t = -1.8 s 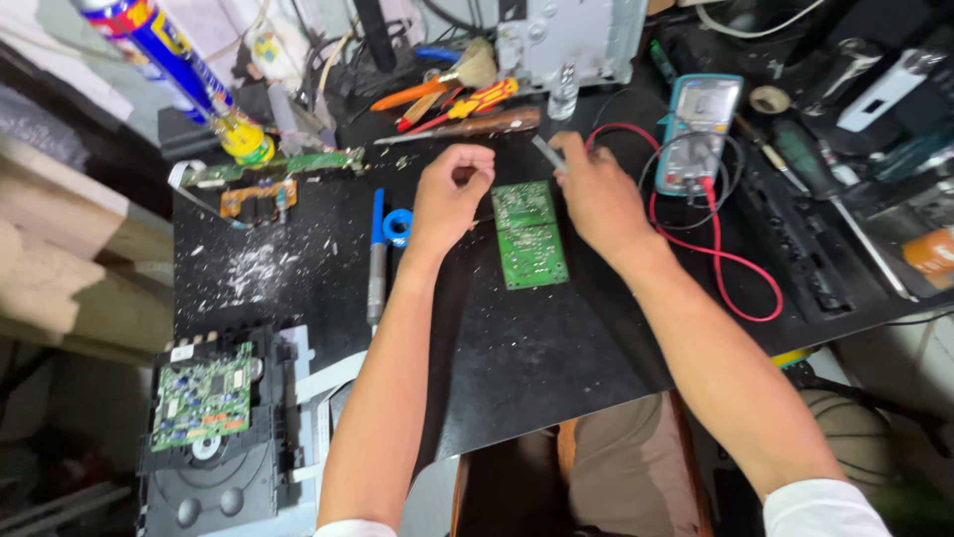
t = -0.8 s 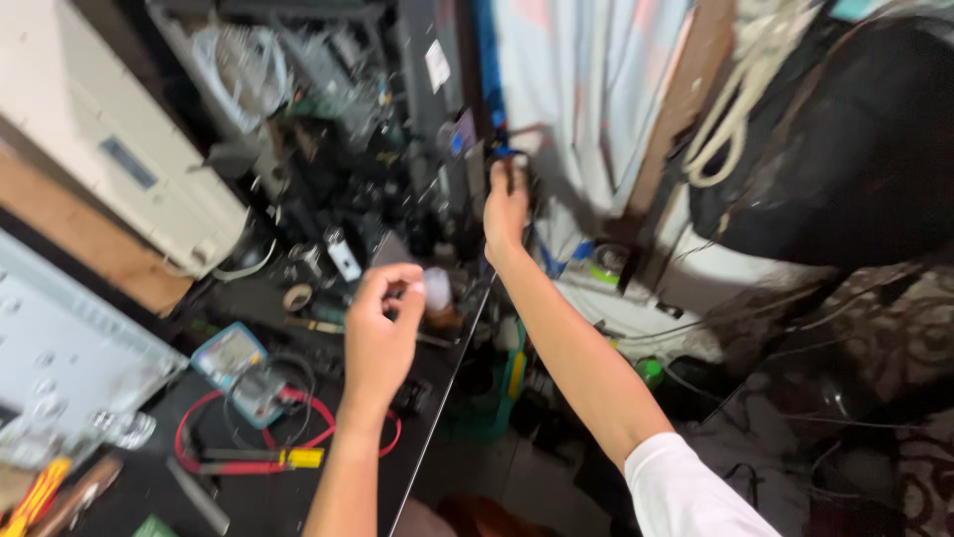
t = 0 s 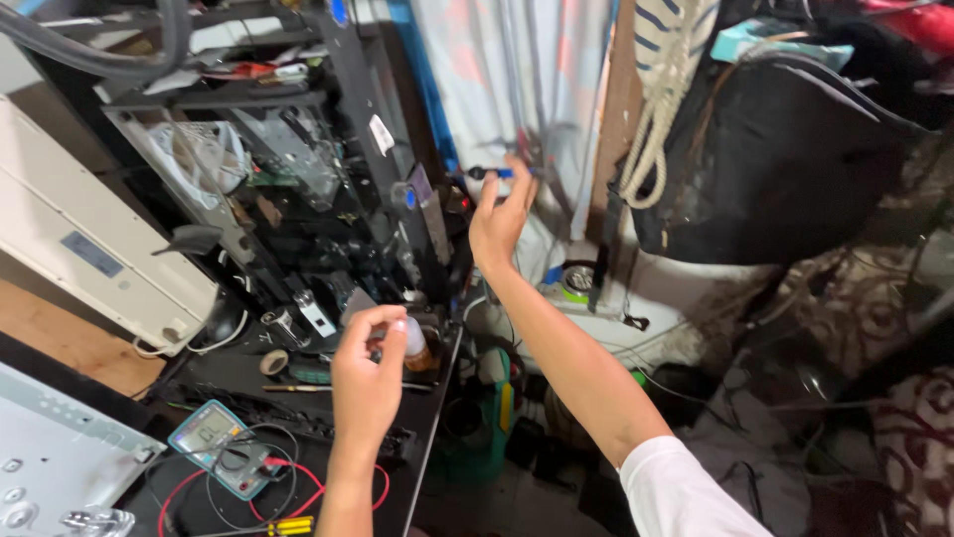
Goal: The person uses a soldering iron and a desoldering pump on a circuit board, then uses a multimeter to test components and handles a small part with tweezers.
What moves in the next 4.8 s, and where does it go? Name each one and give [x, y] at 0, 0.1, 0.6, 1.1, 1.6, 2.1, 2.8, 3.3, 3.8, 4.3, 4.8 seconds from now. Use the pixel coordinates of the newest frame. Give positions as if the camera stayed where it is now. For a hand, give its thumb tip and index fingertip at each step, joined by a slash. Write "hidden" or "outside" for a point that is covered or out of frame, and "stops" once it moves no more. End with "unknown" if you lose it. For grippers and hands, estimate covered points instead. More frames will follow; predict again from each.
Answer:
blue-handled soldering iron: [486, 173] [501, 159] [594, 68] [649, 92] [611, 141] [614, 149] [616, 141] stops
blue solder wire spool: [401, 216] [401, 216] [401, 216] [401, 216] [457, 182] [469, 194] [475, 184] [478, 181] stops
left hand: [401, 326]/[401, 316] [382, 319]/[383, 310] [383, 194]/[386, 188] [454, 228]/[444, 195] [471, 192]/[467, 165] [492, 200]/[495, 196] [499, 193]/[498, 176] [503, 189]/[499, 170] stops
right hand: [486, 179]/[505, 160] [502, 162]/[523, 142] [640, 66]/[671, 82] [685, 83]/[729, 73] [644, 121]/[678, 94] [645, 129]/[681, 104] [654, 118]/[694, 84] stops

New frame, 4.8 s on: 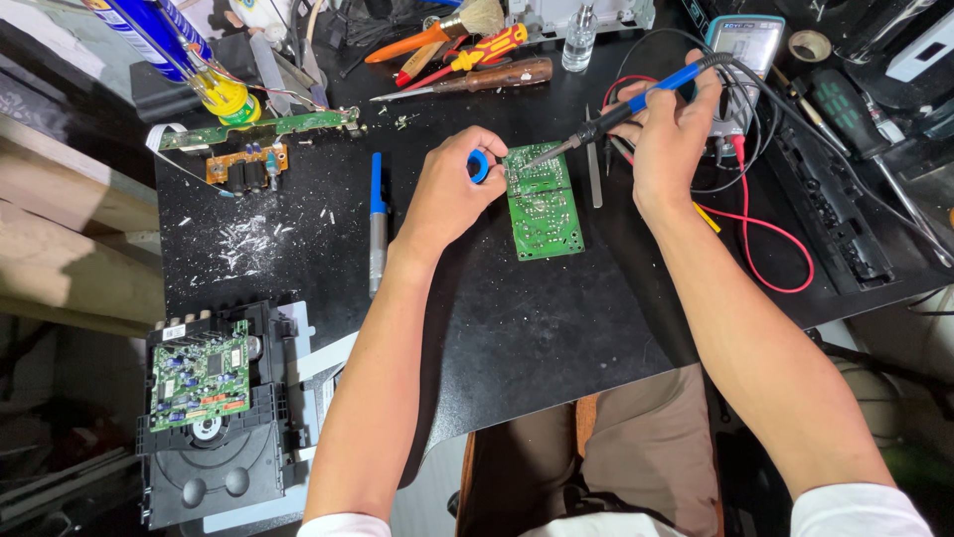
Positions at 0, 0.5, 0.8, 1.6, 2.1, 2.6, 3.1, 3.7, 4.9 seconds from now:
blue solder wire spool: [477, 166] [477, 166] [478, 165] [479, 166] [482, 166] [477, 163] [447, 147] [477, 165] [483, 168]
left hand: [504, 172]/[497, 151] [503, 171]/[498, 150] [502, 172]/[498, 150] [504, 171]/[498, 149] [505, 170]/[500, 151] [504, 166]/[497, 147] [473, 147]/[467, 123] [502, 172]/[499, 141] [507, 171]/[502, 147]

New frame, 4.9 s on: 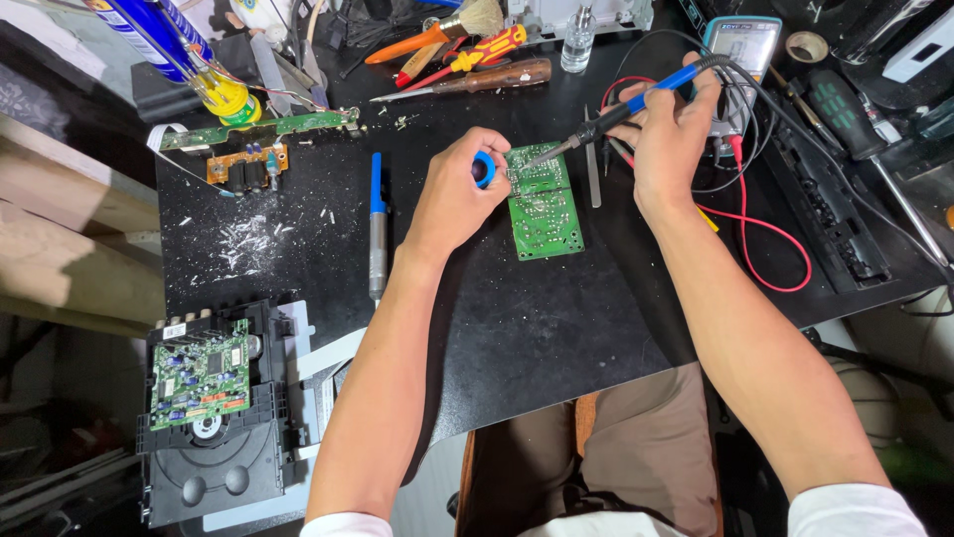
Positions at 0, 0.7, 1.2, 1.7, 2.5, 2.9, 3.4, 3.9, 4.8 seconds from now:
blue-handled soldering iron: [617, 115] [634, 102] [634, 98] [634, 101] [611, 71] [622, 73] [621, 81] stops
blue solder wire spool: [483, 169] [451, 143] [452, 129] [465, 153] [453, 148] [459, 150] [472, 153] [479, 154] [486, 156]
left hand: [506, 172]/[502, 148] [473, 144]/[472, 120] [474, 123]/[469, 114] [504, 149]/[479, 152] [478, 147]/[479, 130] [485, 152]/[484, 131] [489, 160]/[491, 134] [497, 159]/[498, 134] [504, 160]/[501, 138]
right hand: [656, 92]/[693, 56] [683, 81]/[728, 48] [679, 80]/[729, 51] [673, 77]/[734, 42] [642, 49]/[689, 6] [651, 52]/[701, 5] [655, 57]/[711, 11] [653, 64]/[708, 17] [651, 65]/[705, 19]

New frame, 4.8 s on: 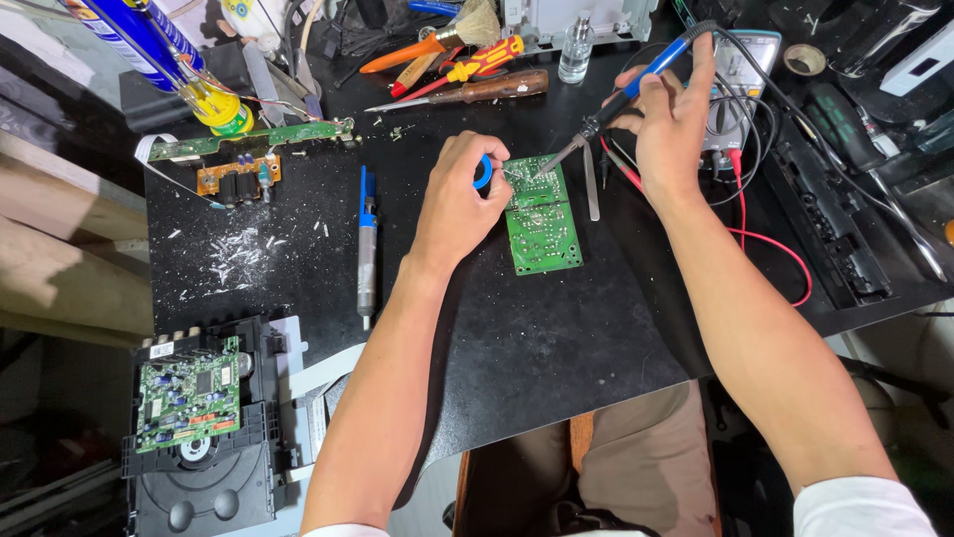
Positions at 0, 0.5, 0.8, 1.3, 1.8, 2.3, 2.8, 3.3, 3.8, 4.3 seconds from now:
blue solder wire spool: [483, 172] [482, 173] [483, 173] [485, 175] [482, 174] [483, 174] [487, 176] [495, 179] [472, 167] [462, 161]
left hand: [502, 175]/[499, 153] [502, 177]/[500, 155] [502, 178]/[500, 157] [503, 178]/[501, 158] [501, 177]/[498, 154] [501, 179]/[500, 157] [503, 180]/[503, 159] [510, 183]/[510, 162] [490, 164]/[487, 143] [479, 153]/[476, 135]

